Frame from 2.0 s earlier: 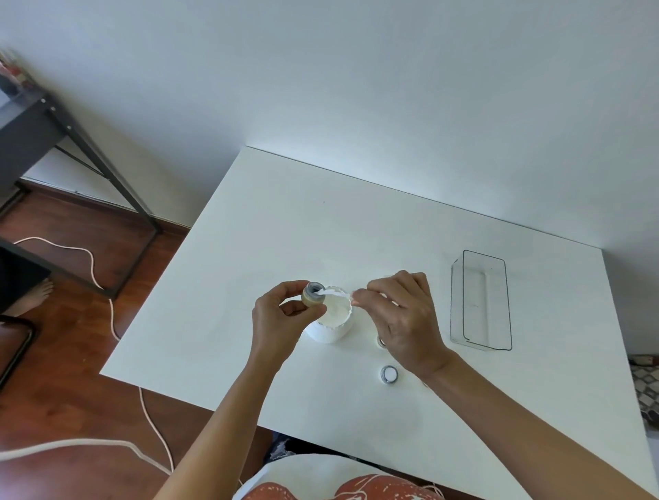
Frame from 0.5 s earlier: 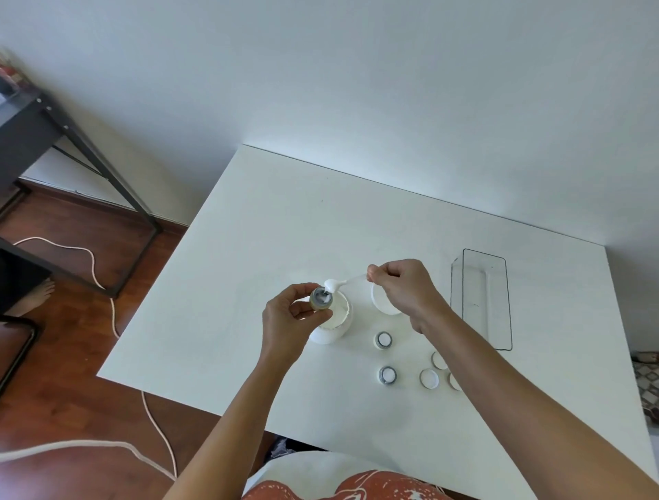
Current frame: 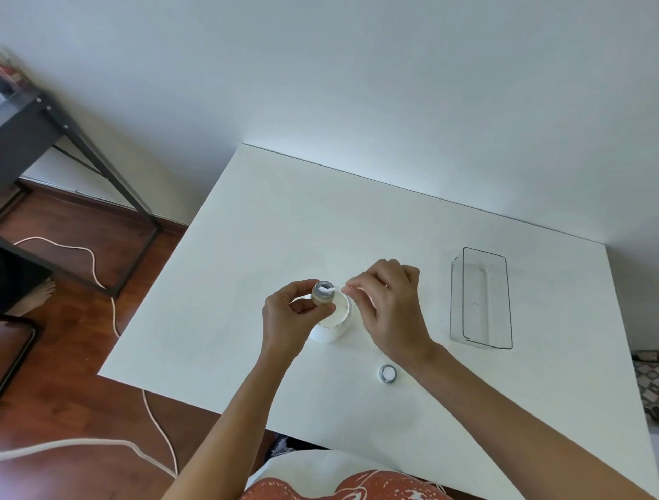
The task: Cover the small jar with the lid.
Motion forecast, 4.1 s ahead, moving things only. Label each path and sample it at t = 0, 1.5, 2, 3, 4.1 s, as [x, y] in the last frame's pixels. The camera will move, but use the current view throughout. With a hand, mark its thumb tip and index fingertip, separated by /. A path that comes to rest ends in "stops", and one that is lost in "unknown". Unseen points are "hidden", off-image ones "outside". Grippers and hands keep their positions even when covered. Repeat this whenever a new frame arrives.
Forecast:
small glass jar: [323, 293] [290, 303] [312, 303] [325, 287] [307, 296]
small clear plastic spoon: [341, 290] [340, 307] [353, 289] [345, 294] [341, 309]
left hand: [332, 307]/[324, 287] [300, 318]/[289, 297] [319, 320]/[311, 297] [332, 304]/[326, 283] [315, 315]/[307, 291]
right hand: [351, 282]/[352, 288] [348, 288]/[352, 302] [370, 276]/[368, 292] [361, 296]/[361, 296] [349, 292]/[354, 306]

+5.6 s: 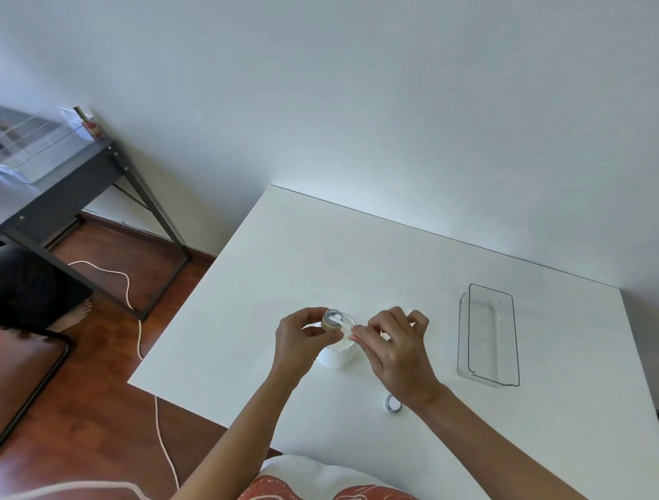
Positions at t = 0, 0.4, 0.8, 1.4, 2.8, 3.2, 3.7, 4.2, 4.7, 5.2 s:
small glass jar: [333, 321] [330, 321] [322, 321] [316, 323] [333, 315] [334, 314] [326, 315] [322, 316] [324, 322] [330, 319]
small clear plastic spoon: [348, 326] [352, 325] [346, 325] [353, 331] [351, 319] [354, 320] [369, 310] [347, 334] [365, 311] [352, 310]
left hand: [339, 337]/[335, 316] [336, 338]/[331, 316] [329, 339]/[323, 317] [322, 340]/[317, 319] [341, 331]/[337, 311] [341, 330]/[335, 309] [334, 332]/[328, 311] [329, 334]/[323, 311] [328, 339]/[326, 317] [335, 338]/[330, 313]
right hand: [360, 325]/[360, 329] [368, 324]/[368, 327] [355, 320]/[356, 325] [366, 317]/[368, 332] [361, 313]/[360, 313] [367, 324]/[365, 322] [387, 308]/[386, 318] [349, 323]/[352, 332] [382, 303]/[378, 317] [371, 298]/[371, 318]

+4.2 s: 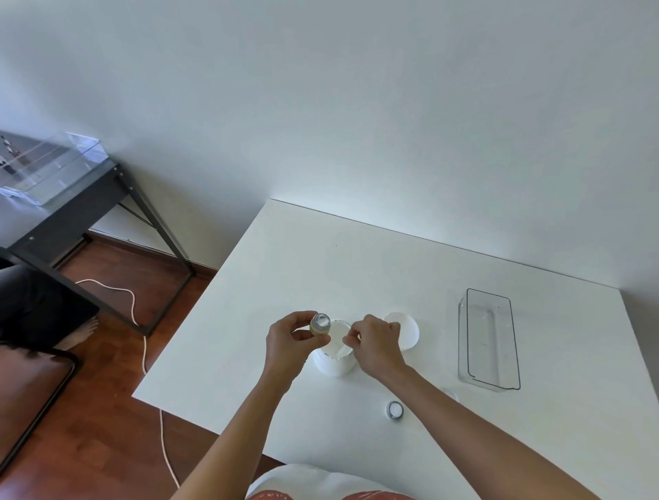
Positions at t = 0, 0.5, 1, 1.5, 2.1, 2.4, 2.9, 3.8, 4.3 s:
small clear plastic spoon: [346, 342] [362, 318] [349, 317] [348, 306] [338, 325] [340, 328] [358, 323] [366, 318] [355, 310]
left hand: [327, 342]/[321, 320] [327, 347]/[324, 325] [333, 346]/[327, 321] [336, 344]/[328, 323] [341, 335]/[326, 322] [339, 337]/[325, 322] [327, 342]/[319, 322] [317, 336]/[314, 313] [329, 334]/[330, 310]
right hand: [347, 330]/[351, 340] [379, 310]/[375, 323] [367, 305]/[368, 325] [371, 293]/[370, 308] [349, 325]/[350, 324] [353, 326]/[353, 327] [369, 315]/[368, 323] [383, 312]/[379, 324] [377, 301]/[372, 320]

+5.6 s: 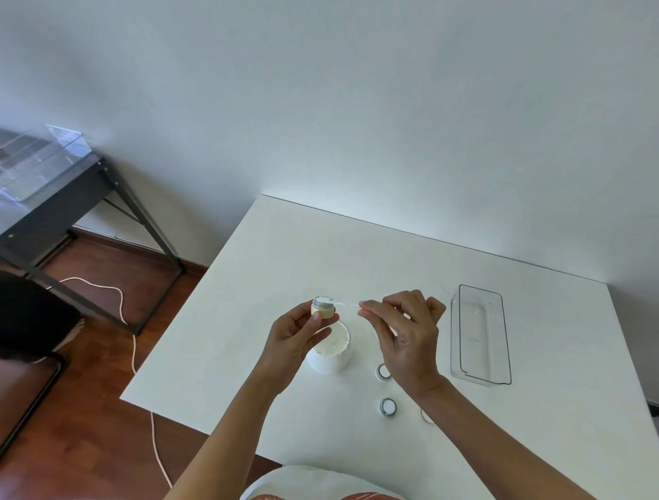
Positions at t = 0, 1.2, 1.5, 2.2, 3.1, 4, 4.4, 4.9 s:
small glass jar: [322, 307] [325, 314] [326, 318] [321, 324] [293, 322] [301, 321] [315, 322] [321, 324]
small clear plastic spoon: [345, 304] [349, 300] [348, 301] [347, 313] [350, 344] [378, 317] [348, 305] [344, 311]
left hand: [317, 314]/[327, 301] [316, 317]/[326, 305] [315, 316]/[333, 312] [312, 310]/[333, 327] [283, 314]/[305, 322] [290, 317]/[313, 315] [305, 318]/[323, 314] [308, 322]/[327, 314]
right hand: [367, 302]/[365, 300] [374, 286]/[369, 303] [373, 287]/[368, 301] [366, 293]/[363, 303] [379, 342]/[358, 343] [399, 311]/[391, 320] [375, 292]/[366, 302] [371, 298]/[361, 307]

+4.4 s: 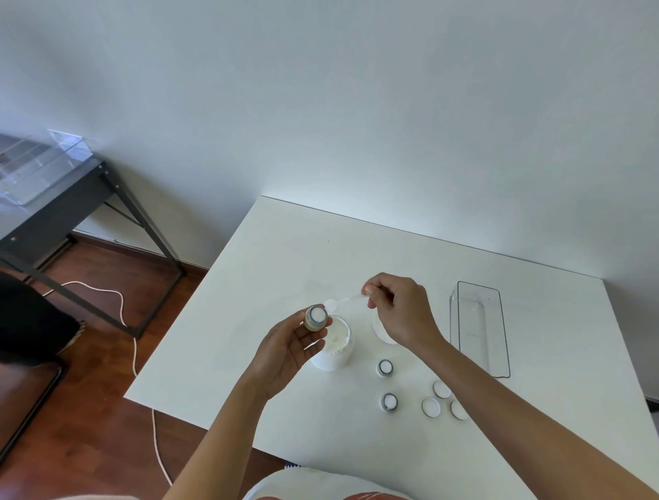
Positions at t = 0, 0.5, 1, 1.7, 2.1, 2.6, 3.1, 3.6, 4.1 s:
small glass jar: [316, 318] [322, 320] [322, 321] [319, 321] [321, 318] [308, 314] [304, 313] [318, 316] [318, 313]
small clear plastic spoon: [348, 300] [345, 307] [345, 303] [345, 310] [349, 312] [356, 305] [361, 341] [355, 307] [347, 314]
left hand: [306, 314]/[324, 310] [309, 318]/[328, 310] [310, 321]/[328, 309] [308, 322]/[324, 309] [315, 328]/[321, 308] [302, 323]/[304, 305] [295, 318]/[305, 305] [314, 327]/[315, 307] [321, 330]/[315, 309]
right hand: [374, 287]/[366, 297] [371, 293]/[361, 302] [372, 291]/[365, 299] [375, 295]/[366, 306] [376, 299]/[367, 310] [378, 308]/[370, 312] [396, 349]/[378, 350] [379, 298]/[372, 306] [371, 307]/[363, 316]

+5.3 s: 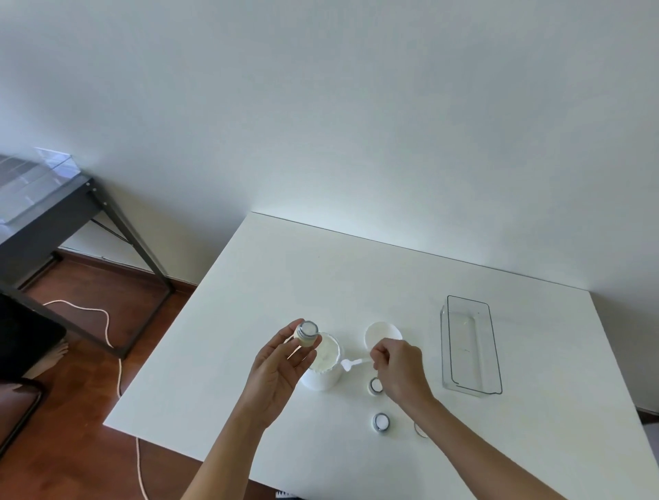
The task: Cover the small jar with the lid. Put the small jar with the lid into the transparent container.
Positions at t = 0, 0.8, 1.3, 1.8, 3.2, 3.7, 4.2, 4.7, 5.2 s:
small glass jar: [306, 333] [316, 345] [302, 342] [293, 339] [334, 349] [361, 357] [378, 362] [407, 362] [415, 364]
small clear plastic spoon: [360, 362] [340, 335] [333, 336] [338, 339] [389, 350] [398, 353] [398, 353] hidden hidden
small round jar lid: [423, 427] [423, 427] [423, 427] [423, 427] [423, 427] [423, 427] [427, 426] [438, 355] [433, 365]
left hand: [296, 343]/[306, 323] [303, 343]/[322, 335] [290, 347]/[304, 333] [288, 348]/[292, 330] [324, 355]/[334, 339] [356, 363]/[358, 345] [370, 370]/[376, 350] [398, 370]/[402, 350] [414, 373]/[414, 355]
right hand: [381, 353]/[375, 364] [361, 317]/[355, 328] [356, 326]/[349, 334] [360, 332]/[354, 337] [405, 352]/[403, 353] [423, 429]/[414, 401] [430, 432]/[420, 413] [428, 353]/[443, 366] [427, 376]/[426, 348]

